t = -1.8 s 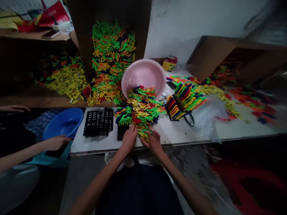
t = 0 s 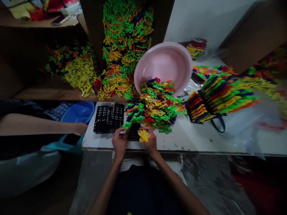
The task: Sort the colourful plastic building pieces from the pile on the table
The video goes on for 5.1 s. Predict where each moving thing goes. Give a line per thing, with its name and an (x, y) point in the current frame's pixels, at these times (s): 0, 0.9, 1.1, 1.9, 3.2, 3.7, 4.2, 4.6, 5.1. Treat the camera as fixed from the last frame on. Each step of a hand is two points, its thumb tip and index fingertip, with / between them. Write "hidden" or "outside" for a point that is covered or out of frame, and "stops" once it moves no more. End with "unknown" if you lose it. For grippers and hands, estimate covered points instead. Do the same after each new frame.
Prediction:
black grid rack holding coloured pieces: (134, 125) (134, 124) (134, 123) (135, 127) (136, 127) (136, 127) (136, 126) (136, 123) (141, 126)
bunch of yellow plastic pieces: (144, 136) (141, 131) (141, 131) (143, 140) (133, 135) (133, 129) (134, 128) hidden hidden
left hand: (128, 130)/(125, 129) (129, 127)/(130, 128) (130, 127)/(131, 128) (131, 132)/(130, 131) (133, 135)/(133, 134) (135, 131)/(131, 131) (134, 131)/(132, 131) (134, 131)/(134, 131) (152, 137)/(149, 132)
right hand: (139, 132)/(140, 130) (137, 130)/(135, 127) (137, 131)/(135, 126) (138, 138)/(135, 135) (146, 130)/(144, 123) (146, 127)/(141, 124) (138, 130)/(135, 126) (135, 124)/(135, 125) (163, 136)/(162, 132)

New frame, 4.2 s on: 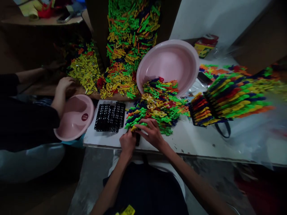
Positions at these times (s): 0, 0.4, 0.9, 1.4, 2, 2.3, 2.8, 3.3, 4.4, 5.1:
bunch of green plastic pieces: hidden hidden (168, 135) (168, 135) (168, 141) (179, 138) (166, 117) (159, 132) (136, 131) (139, 126)
left hand: (134, 131)/(132, 131) (134, 131)/(135, 130) (152, 138)/(150, 133) (149, 139)/(147, 139) (147, 133)/(149, 132) (158, 135)/(158, 136) (156, 116)/(153, 114) (153, 134)/(149, 134) (136, 136)/(137, 135) (137, 132)/(137, 132)
right hand: (138, 130)/(135, 127) (135, 124)/(135, 126) (163, 138)/(162, 133) (171, 122)/(170, 123) (169, 143)/(168, 134) (178, 136)/(174, 136) (163, 117)/(161, 116) (159, 135)/(157, 137) (140, 137)/(138, 129) (142, 129)/(142, 125)

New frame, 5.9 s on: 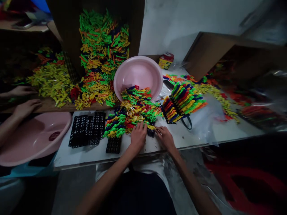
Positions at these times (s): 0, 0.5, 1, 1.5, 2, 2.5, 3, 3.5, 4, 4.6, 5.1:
bunch of yellow plastic pieces: (152, 128) (171, 128) (171, 132) (169, 130) (169, 130) (160, 130) (134, 141) (117, 143) (117, 144) (111, 142) (113, 141)
bunch of dark blue plastic pieces: hidden (156, 133) (159, 131) (159, 131) (161, 131) (153, 128) (122, 148) (106, 139) stops
left hand: (143, 131)/(146, 124) (153, 131)/(153, 130) (152, 135)/(156, 133) (154, 126)/(155, 125) (158, 120)/(157, 121) (153, 124)/(150, 128) (121, 153)/(119, 152) (109, 146)/(105, 145) (108, 141)/(109, 141) (106, 144)/(107, 142) (113, 142)/(112, 142)
right hand: (156, 129)/(153, 127) (168, 136)/(165, 137) (166, 137)/(163, 136) (163, 136)/(161, 134) (163, 135)/(161, 133) (155, 138)/(154, 135) (128, 151)/(130, 147) (116, 145)/(116, 142) (117, 145)/(114, 141) (114, 142)/(113, 138) (116, 142)/(113, 140)

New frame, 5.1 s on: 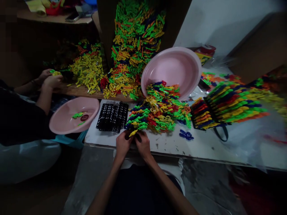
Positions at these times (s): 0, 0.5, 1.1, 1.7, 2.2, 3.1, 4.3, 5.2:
bunch of yellow plastic pieces: hidden hidden hidden hidden hidden (106, 132) (128, 128) (132, 124)
bunch of yellow plastic pieces: hidden hidden hidden hidden hidden (161, 138) (141, 127) (142, 123)
left hand: (134, 134)/(132, 134) (132, 132)/(131, 131) (132, 131)/(132, 132) (131, 133)/(133, 131) (156, 116)/(161, 113) (119, 136)/(117, 134) (129, 132)/(129, 132) (150, 134)/(157, 129)
right hand: (136, 135)/(134, 132) (146, 132)/(142, 128) (135, 128)/(132, 124) (131, 125)/(130, 125) (162, 117)/(162, 114) (151, 143)/(150, 140) (139, 131)/(140, 128) (178, 130)/(171, 122)

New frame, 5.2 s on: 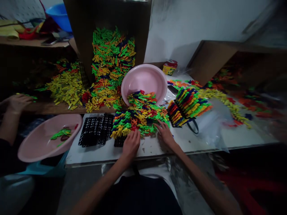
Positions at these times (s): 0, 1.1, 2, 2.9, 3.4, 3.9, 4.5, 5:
black grid rack holding coloured pieces: (121, 131) (121, 131) (122, 132) (121, 131) (119, 130) (116, 124) (117, 123) (116, 121)
bunch of red plastic pieces: (134, 125) (117, 145) (118, 139) (118, 135) (118, 135) (116, 127) stops
bunch of green plastic pieces: (157, 124) (138, 144) (126, 135) (127, 135) (127, 132) (122, 126) (122, 125) (121, 124)
left hand: (135, 141)/(140, 135) (123, 148)/(123, 148) (119, 139)/(118, 140) (119, 141)/(119, 143) (117, 141)/(118, 142) (116, 133)/(115, 136) (117, 131)/(115, 133) (122, 134)/(123, 130)
right hand: (160, 132)/(152, 125) (131, 149)/(132, 146) (125, 138)/(124, 135) (123, 139)/(124, 135) (125, 136)/(125, 135) (125, 131)/(122, 129) (123, 130)/(121, 129) (134, 129)/(133, 124)

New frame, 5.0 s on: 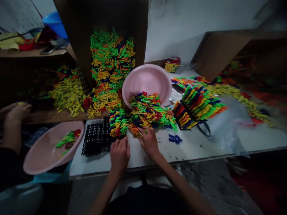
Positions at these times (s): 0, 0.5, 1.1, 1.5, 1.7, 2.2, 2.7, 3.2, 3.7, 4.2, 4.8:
black grid rack holding coloured pieces: (119, 128) (118, 129) (118, 129) (118, 129) (118, 130) (119, 130) (121, 134) stops
bunch of orange plastic pieces: hidden hidden (102, 139) (112, 139) (114, 138) (113, 138) (116, 146) (118, 141) (116, 139) stops
bunch of green plastic pieces: hidden hidden (129, 141) (124, 136) (123, 132) (123, 132) (126, 137) (126, 135) stops
bunch of yellow plastic pieces: hidden hidden hidden hidden hidden hidden hidden hidden hidden (137, 133) (133, 156)
left hand: (126, 142)/(127, 136) (142, 118)/(141, 118) (111, 147)/(114, 143) (115, 141)/(114, 141) (115, 141)/(115, 142) (115, 141)/(115, 140) (117, 147)/(118, 145) (117, 148)/(120, 147) (119, 148)/(117, 146) (141, 140)/(144, 135) (127, 170)/(130, 168)
right hand: (138, 134)/(136, 129) (151, 131)/(149, 131) (141, 148)/(137, 148) (120, 149)/(120, 146) (120, 139)/(122, 140) (122, 140)/(121, 137) (125, 144)/(124, 143) (125, 144)/(123, 142) (126, 145)/(123, 141) (160, 139)/(156, 137) (159, 142)/(159, 145)

